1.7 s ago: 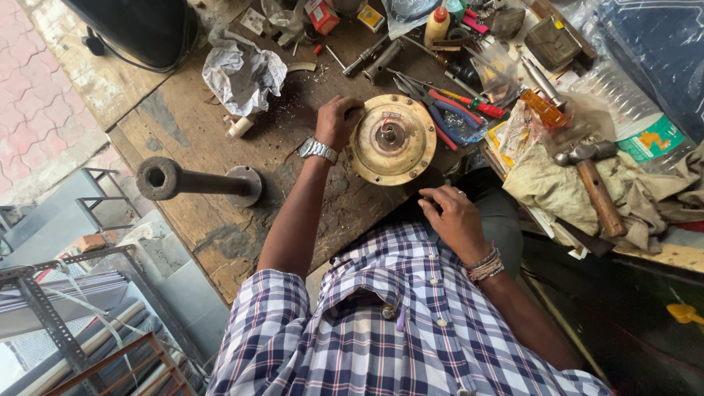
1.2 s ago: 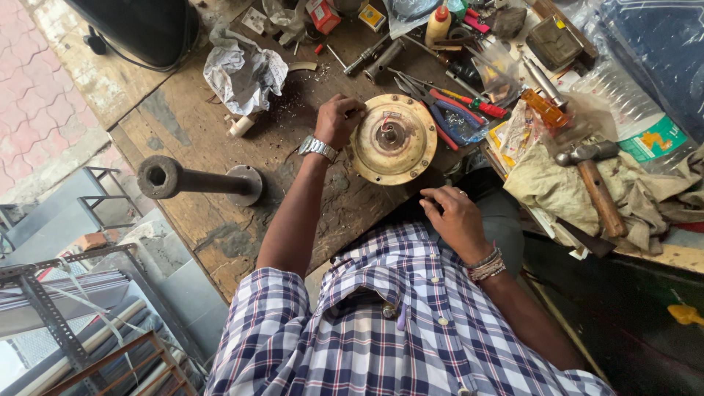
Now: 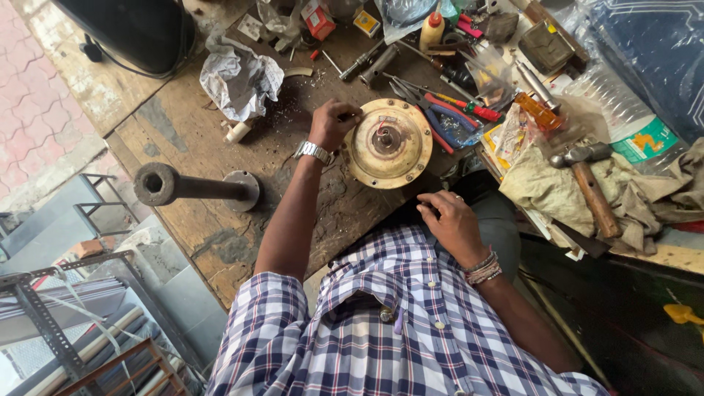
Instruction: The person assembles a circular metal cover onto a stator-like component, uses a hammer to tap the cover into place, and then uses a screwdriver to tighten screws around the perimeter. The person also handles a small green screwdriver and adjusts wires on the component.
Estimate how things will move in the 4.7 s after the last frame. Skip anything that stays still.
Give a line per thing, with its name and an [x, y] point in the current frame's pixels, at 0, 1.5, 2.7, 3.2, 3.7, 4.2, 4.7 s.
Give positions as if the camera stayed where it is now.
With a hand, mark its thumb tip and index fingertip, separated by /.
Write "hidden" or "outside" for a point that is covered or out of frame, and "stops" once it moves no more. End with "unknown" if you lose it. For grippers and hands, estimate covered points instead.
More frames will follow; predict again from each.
left hand: [358, 119]/[358, 109] [359, 119]/[354, 107] [360, 117]/[355, 112] [331, 117]/[330, 104] [325, 159]/[326, 157] [324, 156]/[327, 153] [322, 156]/[326, 150]

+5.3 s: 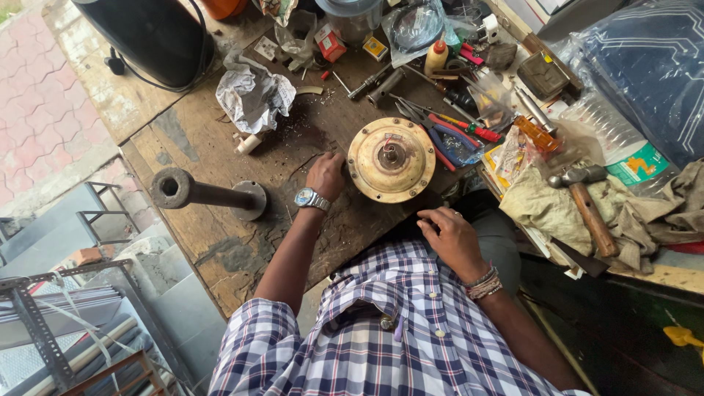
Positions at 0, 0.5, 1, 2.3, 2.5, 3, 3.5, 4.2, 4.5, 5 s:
small metal screw: hidden [391, 195] [401, 198] [404, 194] [407, 190] [401, 198] [440, 193] [444, 164] [432, 135] [417, 126]
left hand: [338, 166]/[343, 164] [388, 194]/[390, 187] [396, 200]/[401, 189] [401, 192]/[404, 187] [398, 191]/[400, 185] [395, 194]/[397, 183] [397, 175]/[402, 116] [394, 155]/[378, 120] stops
right hand: [419, 224]/[421, 214] [394, 197]/[389, 185] [404, 200]/[404, 180] [414, 192]/[416, 183] [412, 193]/[412, 183] [410, 203]/[412, 195] [442, 195]/[445, 188] [443, 169]/[448, 165] [433, 136]/[437, 133] [419, 132]/[420, 130]

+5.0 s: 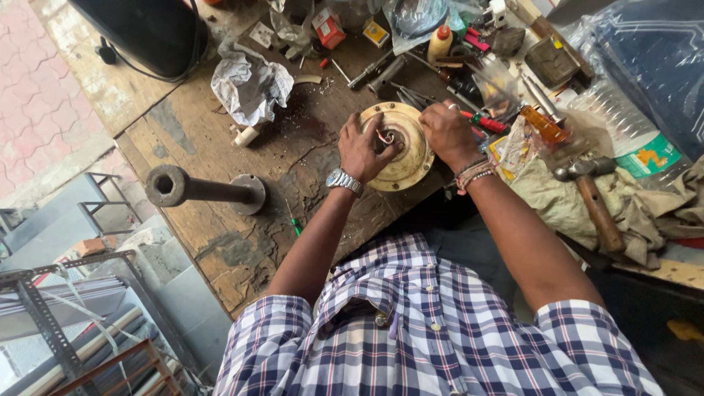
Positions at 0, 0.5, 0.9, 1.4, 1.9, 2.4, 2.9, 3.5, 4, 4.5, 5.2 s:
orange-handled screwdriver: [542, 124] [542, 124] [542, 124] [542, 124] [542, 124] [542, 124] [537, 116] [538, 108] [506, 85] [492, 100] [462, 94]
small metal screw: [420, 119] [421, 121] [421, 120] [419, 122] [420, 122] [422, 126] hidden hidden [434, 129] stops
left hand: [399, 148]/[380, 115] [398, 149]/[380, 114] [398, 148]/[380, 114] [398, 149]/[380, 114] [398, 149]/[381, 114] [397, 150]/[382, 114] [393, 146]/[392, 135] [411, 152]/[383, 116] [412, 153]/[387, 114] stops
right hand: [422, 125]/[423, 123] [420, 122]/[424, 118] [422, 123]/[425, 117] [420, 122]/[426, 120] [420, 123]/[425, 119] [422, 125]/[425, 120] [523, 128]/[533, 112] [534, 122]/[550, 104] [495, 95]/[514, 58] [480, 110]/[493, 68] [436, 109]/[452, 71]

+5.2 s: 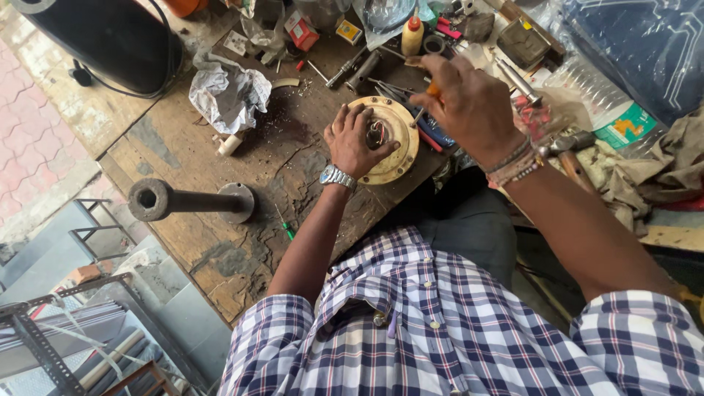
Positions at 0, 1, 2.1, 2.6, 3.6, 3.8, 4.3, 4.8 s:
orange-handled screwdriver: [437, 88] [446, 84] [440, 91] [444, 90] [461, 93] [456, 94] [442, 105] [440, 98]
left hand: [398, 147]/[370, 110] [399, 149]/[370, 113] [399, 149]/[370, 113] [398, 150]/[369, 114] [399, 160]/[357, 108] stops
right hand: [414, 104]/[425, 65] [428, 103]/[435, 56] [435, 96]/[420, 70] [445, 91]/[429, 70] [443, 104]/[459, 61] [440, 102]/[453, 62] [431, 113]/[431, 87] [425, 109]/[424, 69]

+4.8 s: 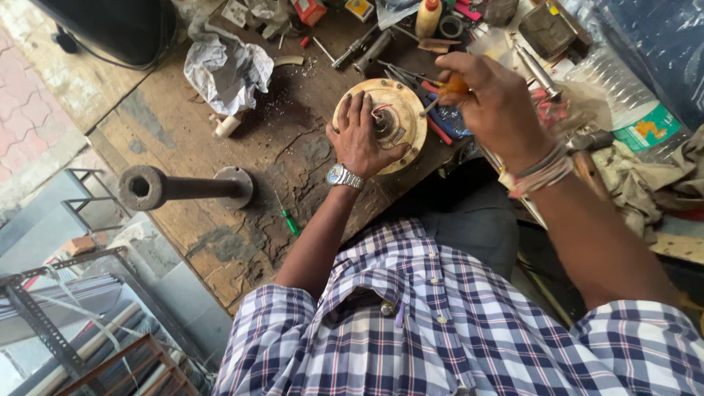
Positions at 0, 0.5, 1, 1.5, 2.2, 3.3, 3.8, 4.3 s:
orange-handled screwdriver: [453, 87] [456, 83] [464, 77] [456, 83] [441, 86] [453, 99] [454, 83] [450, 77]
right hand: [436, 98]/[437, 55] [442, 83]/[445, 50] [448, 77]/[449, 41] [443, 89]/[447, 56] [430, 88]/[436, 62] [445, 108]/[448, 83] [446, 97]/[445, 58] [449, 81]/[432, 52]

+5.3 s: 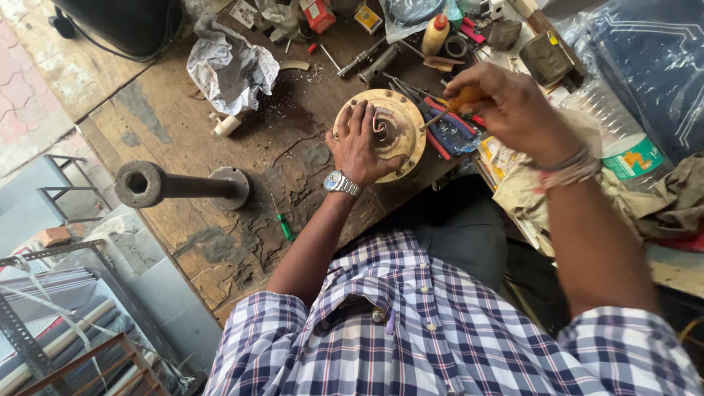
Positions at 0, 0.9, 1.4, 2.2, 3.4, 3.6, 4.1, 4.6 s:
orange-handled screwdriver: [466, 98] [443, 98] [465, 88] [465, 116] [460, 117] [460, 117] [460, 117] hidden
black-handled screwdriver: hidden hidden hidden [457, 82] [486, 79] [480, 91] [460, 86] [462, 92]
left hand: [400, 160]/[368, 106] [403, 160]/[366, 103] [400, 160]/[367, 107] [375, 133]/[373, 119] [404, 151]/[370, 104] stops
right hand: [462, 101]/[451, 81] [430, 104]/[431, 78] [451, 96]/[457, 72] [460, 128]/[475, 117] [469, 92]/[490, 50] [460, 102]/[480, 61] [443, 101]/[448, 69] [440, 102]/[445, 82]

